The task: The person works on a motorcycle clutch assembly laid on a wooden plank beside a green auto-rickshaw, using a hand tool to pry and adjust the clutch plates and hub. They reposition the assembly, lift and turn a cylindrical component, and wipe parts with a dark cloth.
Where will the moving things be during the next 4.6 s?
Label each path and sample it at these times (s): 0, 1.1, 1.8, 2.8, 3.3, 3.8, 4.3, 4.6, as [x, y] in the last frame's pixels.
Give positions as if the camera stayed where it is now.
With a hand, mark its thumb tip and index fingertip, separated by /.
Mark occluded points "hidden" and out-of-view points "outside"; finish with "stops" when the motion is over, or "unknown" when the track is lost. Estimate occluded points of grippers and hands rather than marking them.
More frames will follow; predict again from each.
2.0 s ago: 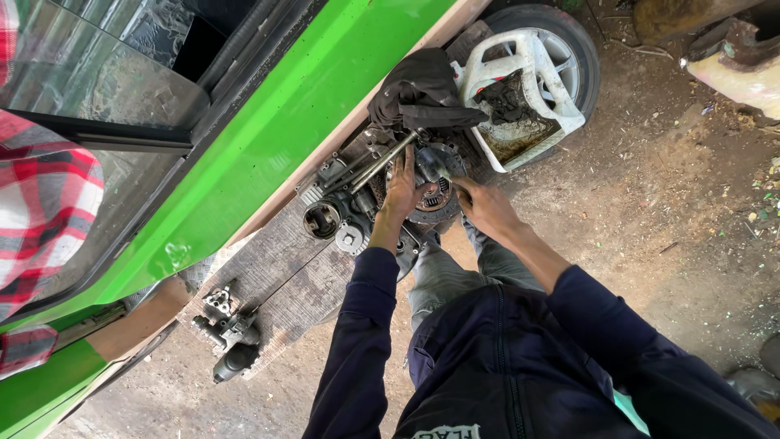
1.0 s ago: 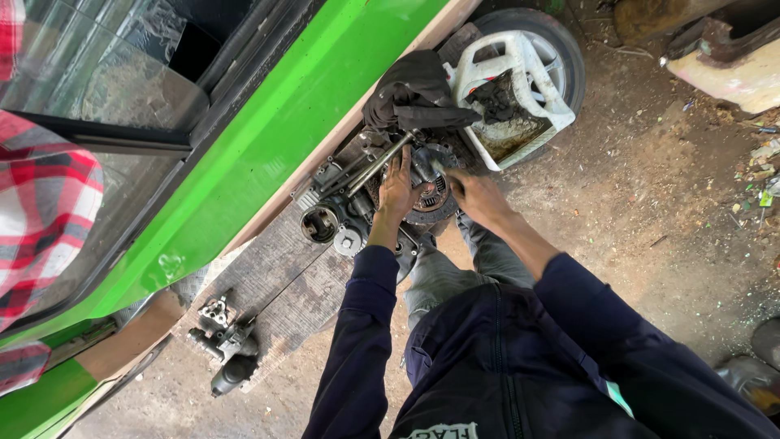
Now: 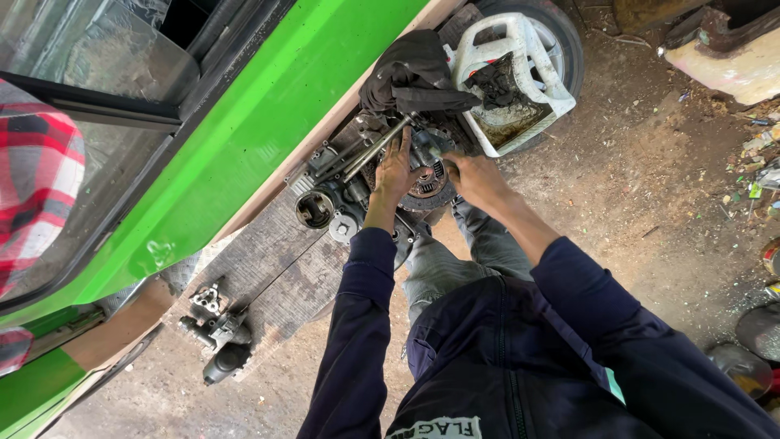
small hand tool with dark handle: [445, 162] [450, 165] [454, 168] [477, 179] [487, 180] [501, 172] [482, 170] [458, 175]
left hand: [433, 177]/[404, 122] [434, 176]/[403, 124] [436, 176]/[403, 125] [443, 181]/[401, 140] [454, 161]/[400, 134] [451, 168]/[401, 129] [427, 194]/[430, 151] [444, 184]/[409, 132]
right hand: [452, 171]/[446, 158] [460, 174]/[454, 161] [461, 185]/[454, 168] [479, 188]/[472, 174] [490, 189]/[484, 175] [500, 180]/[496, 164] [485, 177]/[479, 160] [460, 183]/[451, 165]

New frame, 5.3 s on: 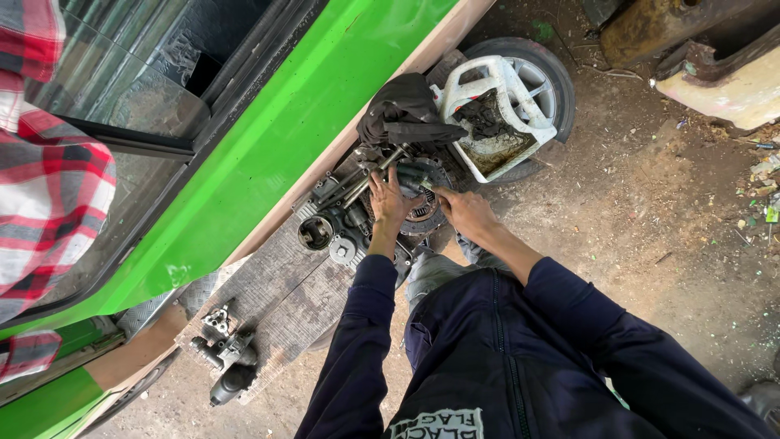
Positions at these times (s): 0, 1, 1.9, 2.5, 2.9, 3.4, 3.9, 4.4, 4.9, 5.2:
small hand tool with dark handle: [438, 193] [436, 191] [432, 189] [428, 186] [425, 185] [425, 195] [420, 211] [431, 189] [427, 181] [429, 181]
right hand: [443, 205]/[435, 189] [442, 198]/[437, 186] [436, 196]/[432, 182] [432, 192]/[428, 183] [428, 191]/[423, 182] [427, 200]/[423, 191] [422, 210]/[419, 201] [435, 194]/[430, 185] [429, 184]/[425, 175] [433, 186]/[428, 178]

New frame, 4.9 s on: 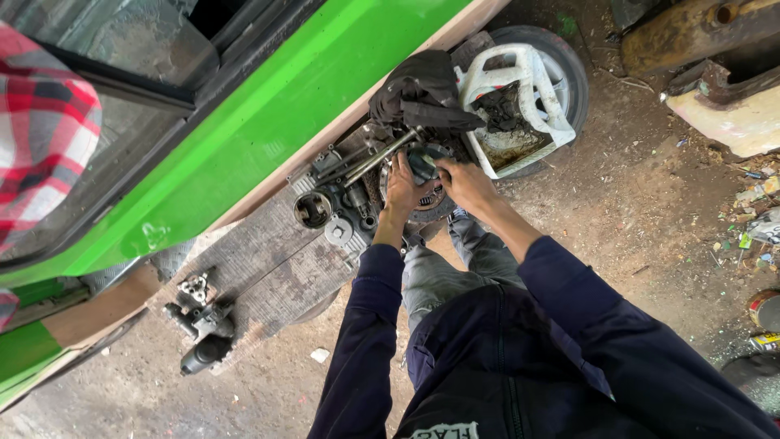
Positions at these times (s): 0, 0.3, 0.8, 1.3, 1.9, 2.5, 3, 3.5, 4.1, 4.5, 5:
dark metal cylindrical component: [420, 165] [422, 164] [422, 163] [422, 163] [432, 162] [445, 167] [437, 170] [431, 172] stops
small hand tool with dark handle: [440, 169] [442, 170] [453, 173] [455, 179] [509, 191] [528, 184] [463, 194] [452, 182] [480, 192] [459, 182] [451, 182]
left hand: [443, 183]/[399, 143] [444, 184]/[396, 145] [445, 184]/[398, 144] [445, 188]/[396, 148] [452, 175]/[403, 148] [456, 192]/[425, 141] [448, 199]/[414, 145] [440, 199]/[411, 144] stops
right hand: [443, 173]/[438, 163] [446, 176]/[442, 166] [457, 185]/[452, 174] [459, 187]/[456, 176] [511, 201]/[510, 186] [531, 190]/[527, 174] [466, 201]/[460, 180] [456, 192]/[449, 177] [484, 194]/[478, 183] [466, 193]/[456, 180] [458, 192]/[451, 177]

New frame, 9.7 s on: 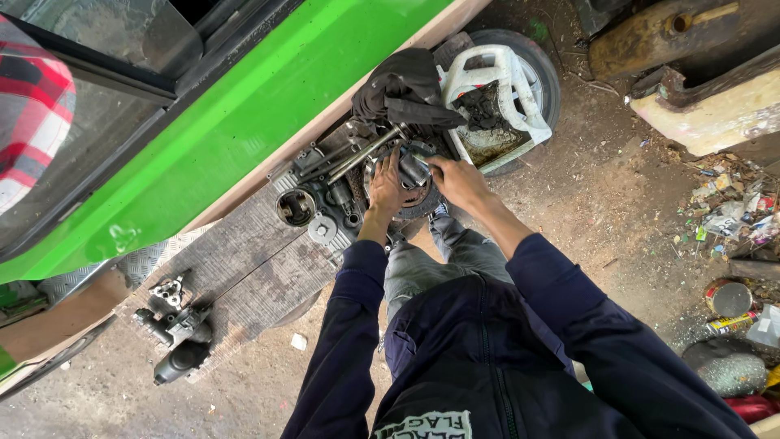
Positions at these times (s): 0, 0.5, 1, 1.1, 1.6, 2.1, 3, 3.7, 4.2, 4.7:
dark metal cylindrical component: [413, 168] [415, 167] [414, 169] [413, 171] [421, 163] [432, 155] [428, 164] [407, 181] [398, 187] [393, 190]
small hand tool with dark handle: [431, 167] [441, 187] [469, 191] [492, 196] [511, 206] [528, 203] [502, 187] [443, 185] [459, 194] [433, 208]
left hand: [421, 196]/[395, 139] [421, 199]/[394, 142] [424, 198]/[391, 144] [422, 199]/[392, 146] [442, 177]/[388, 146] [449, 171]/[411, 145] [439, 189]/[409, 145] [419, 204]/[396, 155] [405, 213]/[380, 167] [395, 215]/[377, 171]
right hand: [434, 175]/[429, 162] [445, 194]/[438, 180] [473, 197]/[467, 187] [492, 200]/[488, 185] [513, 214]/[510, 201] [528, 207]/[524, 193] [506, 196]/[500, 180] [453, 191]/[442, 177] [458, 207]/[450, 193] [442, 210]/[433, 194]

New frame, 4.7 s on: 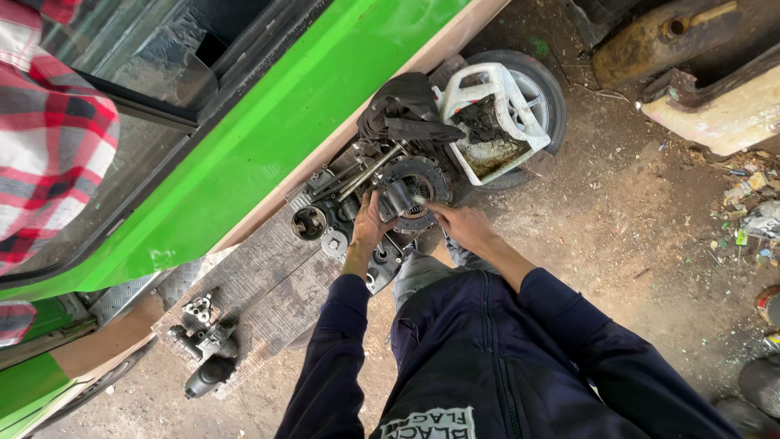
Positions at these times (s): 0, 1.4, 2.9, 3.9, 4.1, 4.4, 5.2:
dark metal cylindrical component: [396, 199] [389, 203] [377, 206] [389, 190] [389, 176] [396, 168] [406, 155]
small hand tool with dark handle: [433, 212] [420, 214] [413, 219] [460, 169] [465, 154] [478, 154] [483, 162]
left hand: [399, 222]/[379, 182] [395, 233]/[376, 192] [389, 229]/[355, 180] [404, 212]/[365, 176] [407, 185]/[368, 169] [413, 186]/[365, 162] [423, 165]/[404, 156]
right hand: [441, 213]/[433, 200] [420, 216]/[414, 203] [412, 226]/[410, 212] [459, 161]/[460, 166] [465, 148]/[467, 155] [476, 152]/[477, 155] [487, 162]/[485, 163]

